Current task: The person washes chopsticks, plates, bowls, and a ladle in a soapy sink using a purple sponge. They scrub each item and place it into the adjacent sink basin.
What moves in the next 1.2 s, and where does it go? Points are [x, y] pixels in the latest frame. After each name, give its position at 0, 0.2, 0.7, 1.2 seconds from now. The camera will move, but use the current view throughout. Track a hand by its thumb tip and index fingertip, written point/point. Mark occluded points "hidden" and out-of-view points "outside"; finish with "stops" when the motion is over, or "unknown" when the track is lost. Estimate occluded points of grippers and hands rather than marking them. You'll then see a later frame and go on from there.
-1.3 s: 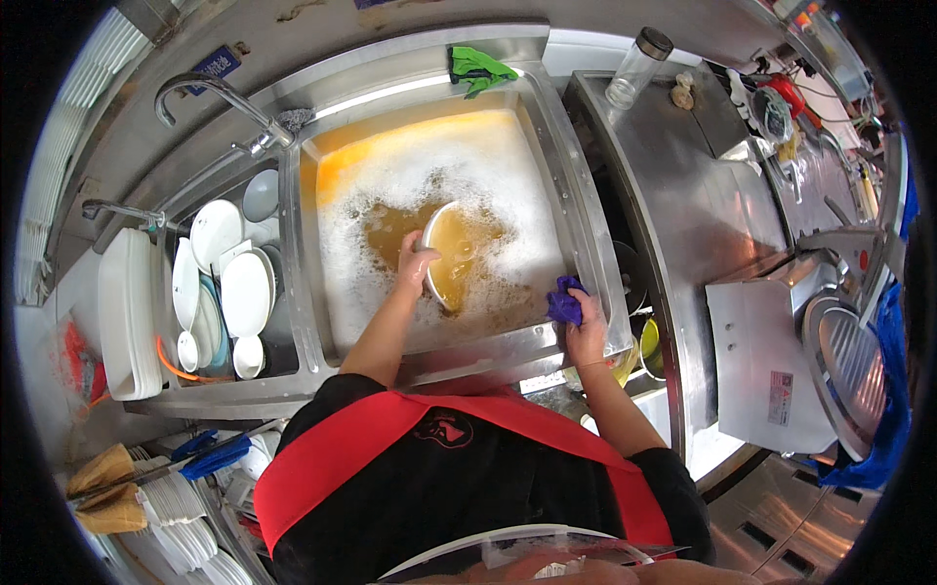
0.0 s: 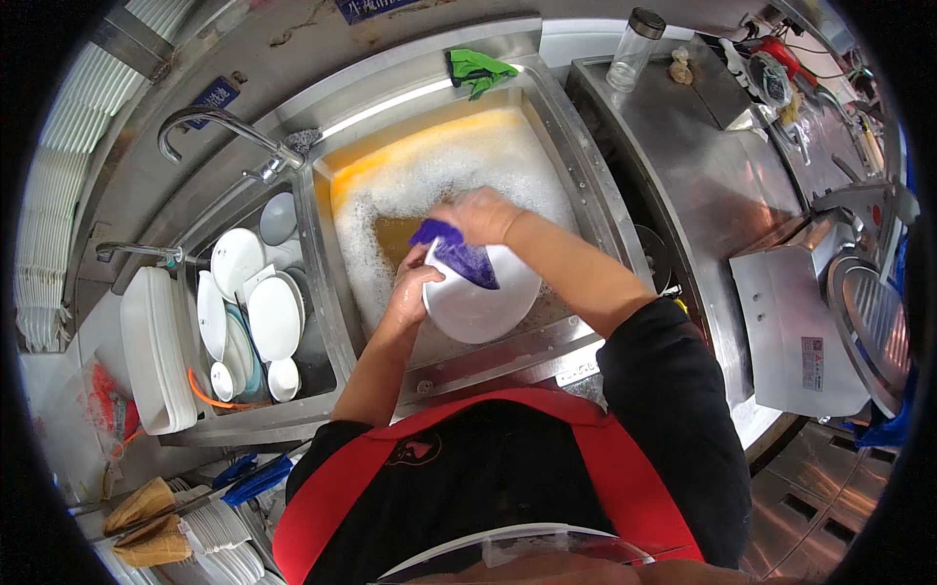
large white plate: [482, 291] [469, 253] [464, 239] [466, 228]
purple scrubbing cloth: [457, 253] [493, 218] [514, 221] [512, 214]
left hand: [436, 275]/[443, 239] [425, 270]/[422, 221] [415, 258]/[410, 226] [429, 244]/[406, 185]
right hand: [459, 236]/[441, 218] [493, 209]/[499, 190] [513, 213]/[523, 189] [511, 200]/[515, 186]

